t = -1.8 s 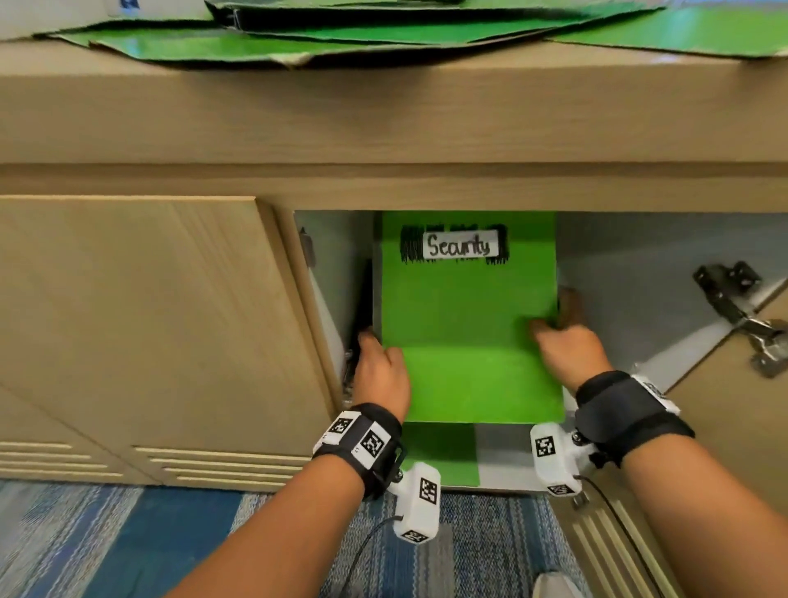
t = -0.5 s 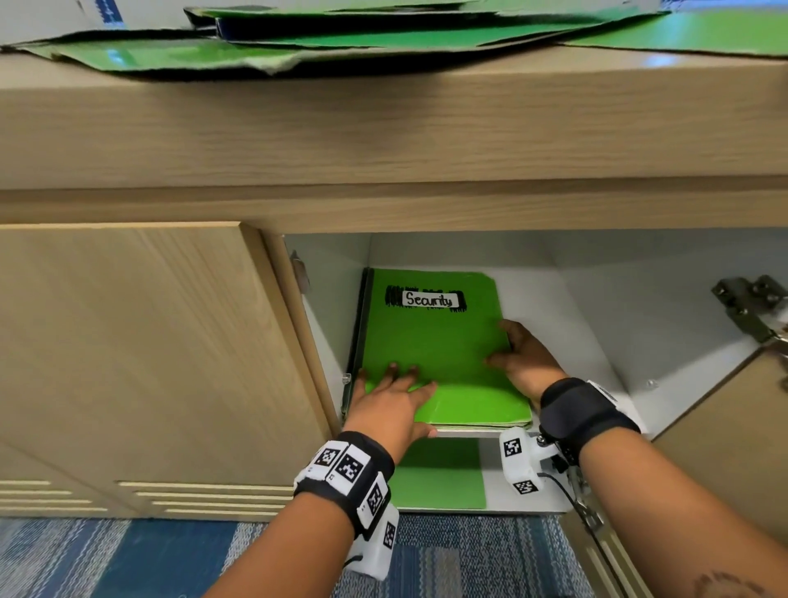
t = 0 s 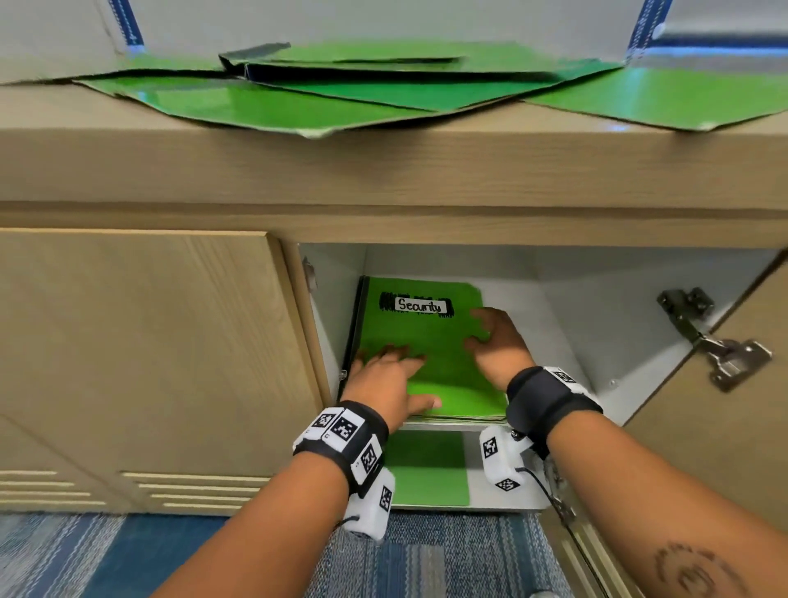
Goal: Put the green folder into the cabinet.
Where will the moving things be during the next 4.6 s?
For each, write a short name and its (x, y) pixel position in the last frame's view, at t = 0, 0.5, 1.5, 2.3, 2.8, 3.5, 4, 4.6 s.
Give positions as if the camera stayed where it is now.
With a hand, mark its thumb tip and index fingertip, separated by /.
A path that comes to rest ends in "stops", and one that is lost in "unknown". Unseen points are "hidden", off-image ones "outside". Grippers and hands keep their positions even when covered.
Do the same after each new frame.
light green folder with grey spine: (246, 106) (246, 106) (176, 46) hidden hidden hidden (462, 146) (449, 358)
left hand: (442, 399)/(424, 353) (485, 302)/(482, 241) outside unknown
right hand: (467, 341)/(471, 315) (491, 259)/(476, 260) outside unknown

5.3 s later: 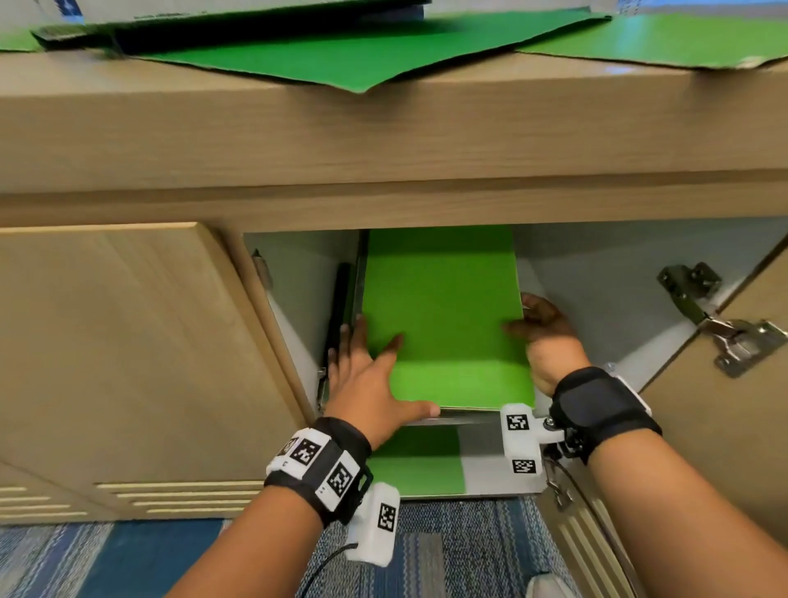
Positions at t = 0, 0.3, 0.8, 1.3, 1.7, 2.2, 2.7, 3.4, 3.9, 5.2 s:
light green folder with grey spine: (443, 318) (430, 321) (413, 334) (411, 335) (389, 277) stops
light green folder with black spine: outside outside outside outside outside outside outside hidden hidden (423, 344)
left hand: (439, 408)/(404, 331) (416, 417)/(404, 347) (396, 413)/(391, 361) (399, 408)/(388, 356) (444, 346)/(433, 295) outside (320, 43)/outside outside unknown
right hand: (504, 336)/(507, 299) (494, 341)/(486, 308) (484, 348)/(481, 327) (474, 340)/(483, 319) (520, 262)/(509, 261) outside outside unknown

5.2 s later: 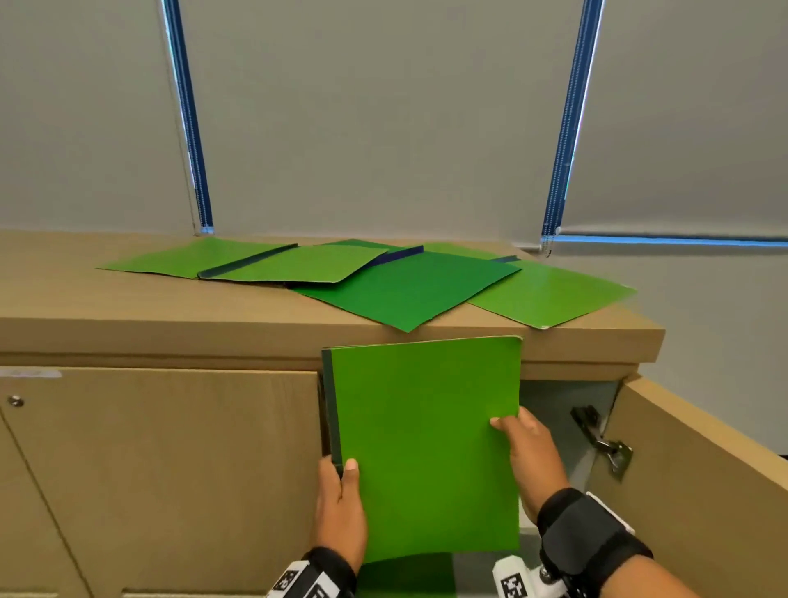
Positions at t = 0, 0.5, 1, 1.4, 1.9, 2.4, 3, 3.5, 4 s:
light green folder with black spine: (425, 446) (441, 469) (437, 446) (418, 454) (413, 451) (411, 445) (419, 378) stops
left hand: (350, 457)/(334, 444) (379, 471)/(379, 476) (421, 472)/(403, 433) (427, 526)/(418, 461) (401, 526)/(407, 471) (429, 484)/(410, 445) (442, 397)/(449, 369) (366, 275)/(347, 237) (322, 272)/(326, 274)
right hand: (498, 424)/(481, 414) (492, 444)/(493, 427) (484, 460)/(479, 430) (470, 463)/(456, 444) (447, 457)/(452, 441) (450, 439)/(452, 422) (441, 361)/(438, 371) (451, 265)/(444, 270) (431, 278)/(435, 293)

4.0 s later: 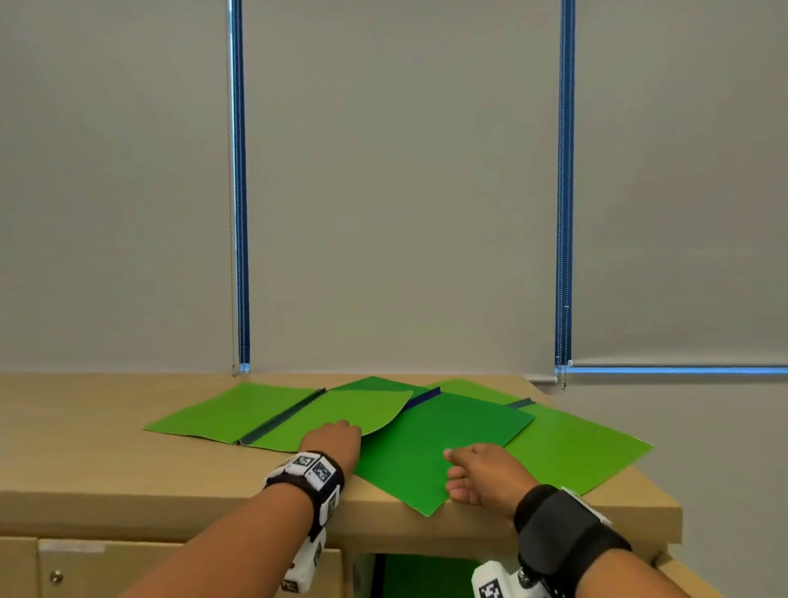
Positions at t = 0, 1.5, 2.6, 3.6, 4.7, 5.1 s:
light green folder with thin grey spine: (286, 415) (488, 362) (459, 519) outside outside outside
left hand: (346, 439)/(350, 436) (407, 453)/(424, 399) (360, 568)/(373, 559) outside outside outside
right hand: (444, 452)/(449, 463) (541, 371)/(525, 368) (532, 576)/(523, 551) outside outside outside

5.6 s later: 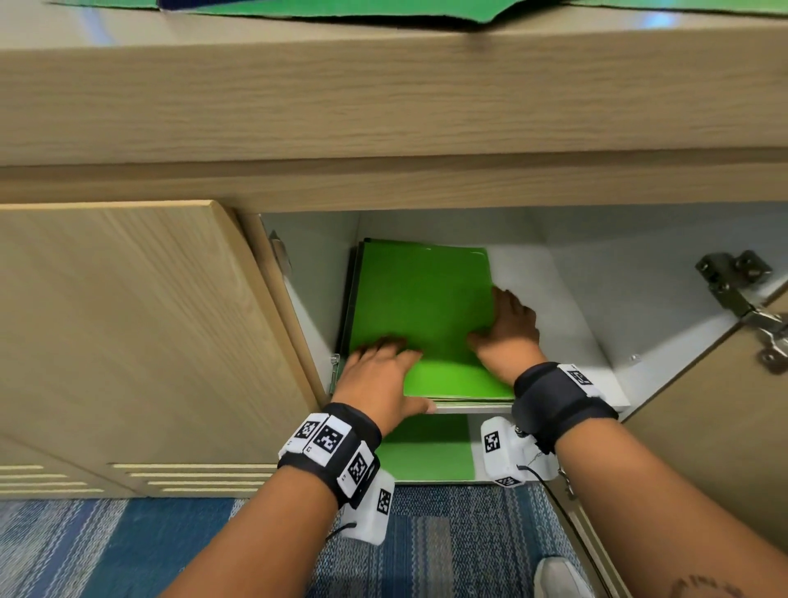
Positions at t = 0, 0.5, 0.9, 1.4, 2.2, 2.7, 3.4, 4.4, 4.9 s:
dark green folder with blue spine: (357, 7) (357, 7) (357, 7) (364, 15) hidden outside (436, 497) (432, 471) (424, 450)
left hand: (436, 401)/(423, 344) (477, 304)/(472, 241) (505, 41)/outside outside unknown
right hand: (468, 337)/(494, 293) (511, 243)/(495, 239) outside outside unknown

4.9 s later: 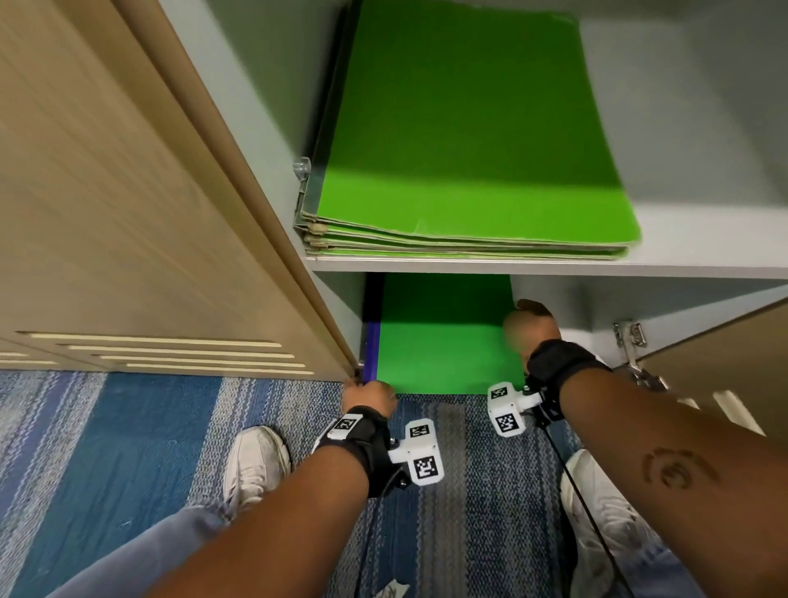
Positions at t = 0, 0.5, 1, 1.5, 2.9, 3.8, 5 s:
dark green folder with blue spine: (441, 333) (433, 322) (436, 322) (512, 463) stops
left hand: (388, 390)/(379, 388) (385, 356)/(398, 359) (399, 351)/(401, 351) (412, 301)/(414, 294) unknown
right hand: (517, 320)/(515, 323) (485, 321)/(490, 299) (478, 322)/(497, 307) (529, 302)/(528, 308) unknown

